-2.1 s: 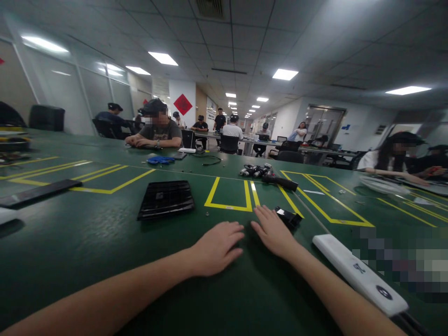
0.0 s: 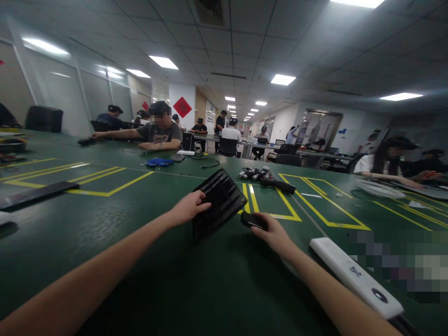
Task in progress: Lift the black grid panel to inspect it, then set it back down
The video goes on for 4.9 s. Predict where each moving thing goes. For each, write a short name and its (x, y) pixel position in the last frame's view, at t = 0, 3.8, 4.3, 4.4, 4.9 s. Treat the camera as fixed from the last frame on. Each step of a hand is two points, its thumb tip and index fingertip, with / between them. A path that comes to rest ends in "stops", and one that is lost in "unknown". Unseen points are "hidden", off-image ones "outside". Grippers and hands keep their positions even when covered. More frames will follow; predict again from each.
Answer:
black grid panel: (218, 203) (242, 233) (237, 217) (215, 197) (156, 198)
small black plastic part: (254, 221) hidden hidden (262, 214) (283, 216)
left hand: (209, 205)/(206, 201) (231, 230)/(229, 221) (222, 219)/(220, 211) (206, 202)/(200, 201) (159, 189)/(151, 195)
right hand: (253, 227)/(252, 214) (241, 230)/(236, 218) (248, 230)/(245, 215) (263, 220)/(262, 208) (282, 217)/(289, 210)

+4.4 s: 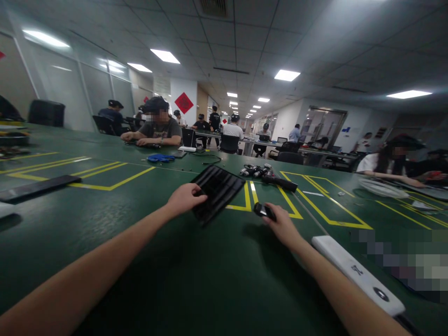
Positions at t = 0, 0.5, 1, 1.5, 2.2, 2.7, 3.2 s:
black grid panel: (217, 193) (158, 193) (151, 194) stops
small black plastic part: (265, 211) (285, 214) (292, 218) (292, 218) (283, 214) stops
left hand: (207, 198)/(202, 197) (160, 184)/(152, 190) (204, 208)/(211, 206) (242, 254)/(245, 236) (197, 209)/(196, 210) (152, 178)/(153, 179) (155, 196)/(144, 195)
right hand: (265, 217)/(263, 205) (284, 214)/(291, 208) (241, 236)/(244, 219) (241, 237)/(243, 221) (284, 219)/(289, 216) stops

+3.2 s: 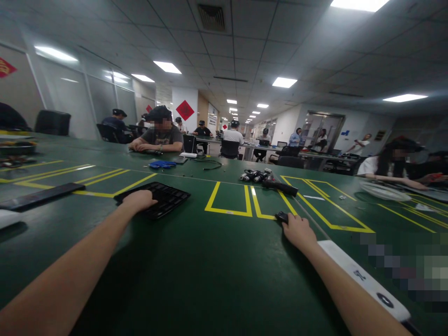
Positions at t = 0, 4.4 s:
black grid panel: (157, 200) (245, 234)
left hand: (157, 202)/(147, 201) (235, 238)/(234, 225)

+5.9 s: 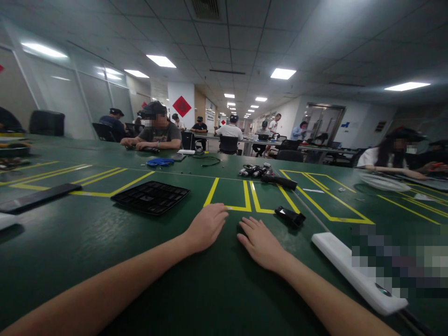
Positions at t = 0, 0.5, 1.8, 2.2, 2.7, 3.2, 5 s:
black grid panel: (151, 197) (151, 197) (191, 195) (242, 222) (243, 229) stops
small black plastic part: (290, 217) (281, 212) (263, 214) hidden hidden hidden hidden
left hand: (225, 224)/(230, 219) (220, 220)/(217, 217) (191, 199)/(185, 200) (235, 221)/(232, 216) (208, 213)/(212, 206) (227, 219)/(224, 220) (229, 217)/(228, 215)
right hand: (240, 234)/(240, 221) (282, 216)/(285, 211) (263, 220)/(262, 208) (243, 231)/(240, 215) (243, 229)/(240, 211) (244, 222)/(237, 211) (244, 224)/(240, 210)

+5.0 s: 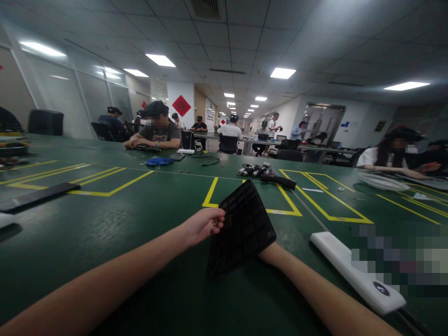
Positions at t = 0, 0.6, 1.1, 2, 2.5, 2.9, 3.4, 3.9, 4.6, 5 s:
black grid panel: (242, 229) (233, 207) (202, 203) (156, 196) (156, 196) (156, 196) (162, 196) (192, 208) (244, 229) (241, 229)
small black plastic part: hidden hidden (280, 212) (288, 216) (276, 210) (276, 211) (277, 210) (268, 209) hidden hidden
left hand: (226, 216)/(226, 214) (219, 209)/(215, 203) unknown
right hand: (242, 223)/(238, 210) (250, 222)/(246, 207) (281, 214)/(283, 207) (250, 222)/(248, 211) (278, 214)/(283, 210) (278, 214)/(282, 210) (278, 214)/(282, 209) (266, 214)/(267, 204) (242, 232)/(238, 219) (239, 237)/(237, 219)

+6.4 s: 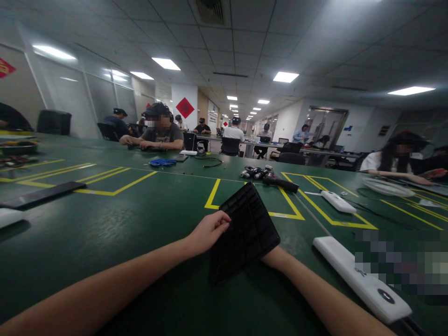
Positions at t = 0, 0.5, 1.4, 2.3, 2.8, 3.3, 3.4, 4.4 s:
black grid panel: (244, 232) (244, 231) (244, 231) (245, 231) (164, 186) (133, 196) stops
left hand: (230, 225)/(230, 226) (231, 221)/(228, 226) (232, 219)/(227, 228) (231, 236)/(231, 222) (170, 188)/(157, 194) (183, 193)/(190, 189) (197, 202)/(206, 197) (221, 224)/(218, 225)
right hand: (243, 230)/(239, 215) (243, 233)/(242, 215) (244, 232)/(241, 215) (241, 236)/(237, 218) (274, 216)/(274, 206) (268, 215)/(273, 202) (257, 220)/(260, 205) (280, 213)/(284, 210)

